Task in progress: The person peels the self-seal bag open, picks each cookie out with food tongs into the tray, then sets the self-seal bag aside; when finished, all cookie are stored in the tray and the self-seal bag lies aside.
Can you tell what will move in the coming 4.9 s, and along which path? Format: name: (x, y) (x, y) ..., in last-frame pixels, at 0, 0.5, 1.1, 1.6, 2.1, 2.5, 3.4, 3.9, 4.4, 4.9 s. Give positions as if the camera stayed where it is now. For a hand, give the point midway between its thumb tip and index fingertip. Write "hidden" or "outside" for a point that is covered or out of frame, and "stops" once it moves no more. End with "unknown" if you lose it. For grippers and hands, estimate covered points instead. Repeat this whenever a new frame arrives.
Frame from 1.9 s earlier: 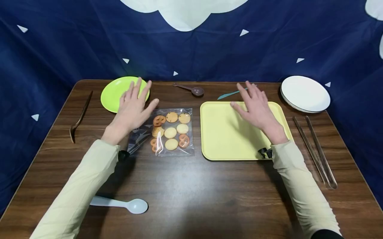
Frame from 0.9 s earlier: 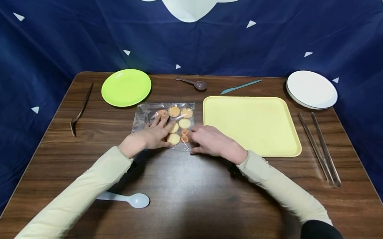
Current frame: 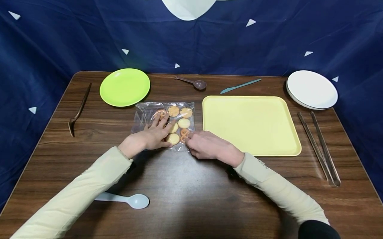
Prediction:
right hand: (186, 148) (192, 146) (184, 142) (195, 138) (188, 133) (190, 133) (187, 127) (196, 122) (190, 122) (193, 116)

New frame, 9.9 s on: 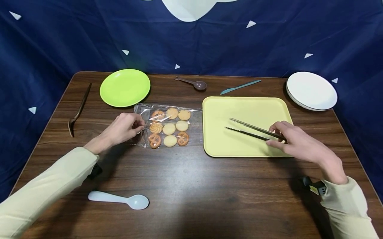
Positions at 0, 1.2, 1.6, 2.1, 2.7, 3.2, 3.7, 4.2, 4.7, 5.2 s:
metal food tongs: (271, 136) (231, 122) (221, 120) (220, 119) (231, 121) (259, 118) (259, 120) (240, 127) (222, 127) (222, 127)
round chocolate chip cookie: (184, 115) (184, 115) (184, 115) (185, 114) (193, 116) (222, 108) stops
right hand: (265, 139) (223, 124) (214, 122) (213, 124) (223, 124) (252, 120) (253, 122) (232, 129) (214, 133) (214, 131)

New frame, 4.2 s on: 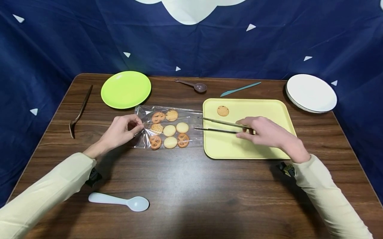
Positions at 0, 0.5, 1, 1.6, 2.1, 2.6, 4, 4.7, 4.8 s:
metal food tongs: (239, 129) (222, 129) (222, 129) (241, 127) (275, 123) (276, 122) (226, 131) stops
plain pale round cookie: (183, 127) (183, 127) (183, 125) (202, 119) (239, 110) stops
pretzel-shaped cookie: (183, 140) (183, 140) (183, 140) (183, 140) (183, 140) (183, 140) (184, 131) stops
right hand: (232, 131) (214, 134) (214, 133) (236, 129) (269, 125) (269, 126) (218, 135) (214, 137) (214, 136)

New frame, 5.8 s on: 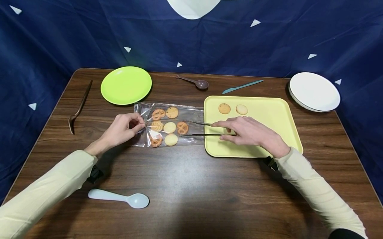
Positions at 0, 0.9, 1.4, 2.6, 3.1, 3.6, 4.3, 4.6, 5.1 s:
metal food tongs: (225, 130) (225, 131) (226, 131) (227, 131) (227, 132) (226, 131) (276, 125) (291, 127) (294, 130)
pretzel-shaped cookie: (183, 128) (182, 128) (184, 128) (185, 128) (185, 128) (184, 128) (240, 109) (258, 109) (259, 110)
right hand: (211, 133) (215, 136) (218, 137) (213, 131) (215, 131) (222, 138) (275, 133) (289, 133) (293, 133)

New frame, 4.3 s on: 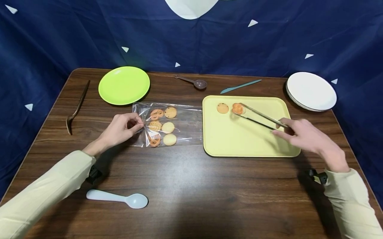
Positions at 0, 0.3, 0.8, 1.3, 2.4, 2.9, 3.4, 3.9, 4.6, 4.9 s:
metal food tongs: (274, 125) (289, 127) (291, 129) (271, 129) (208, 120) (210, 121) (243, 129) (264, 135) (260, 135) (242, 129)
pretzel-shaped cookie: (238, 108) (255, 108) stops
round chocolate chip cookie: (171, 113) (171, 113) (171, 113) (171, 113) (170, 113) (173, 115) (201, 117) (223, 122) stops
right hand: (273, 132) (286, 133) (290, 132) (269, 136) (203, 125) (206, 126) (239, 134) (260, 141) (257, 141) (236, 135)

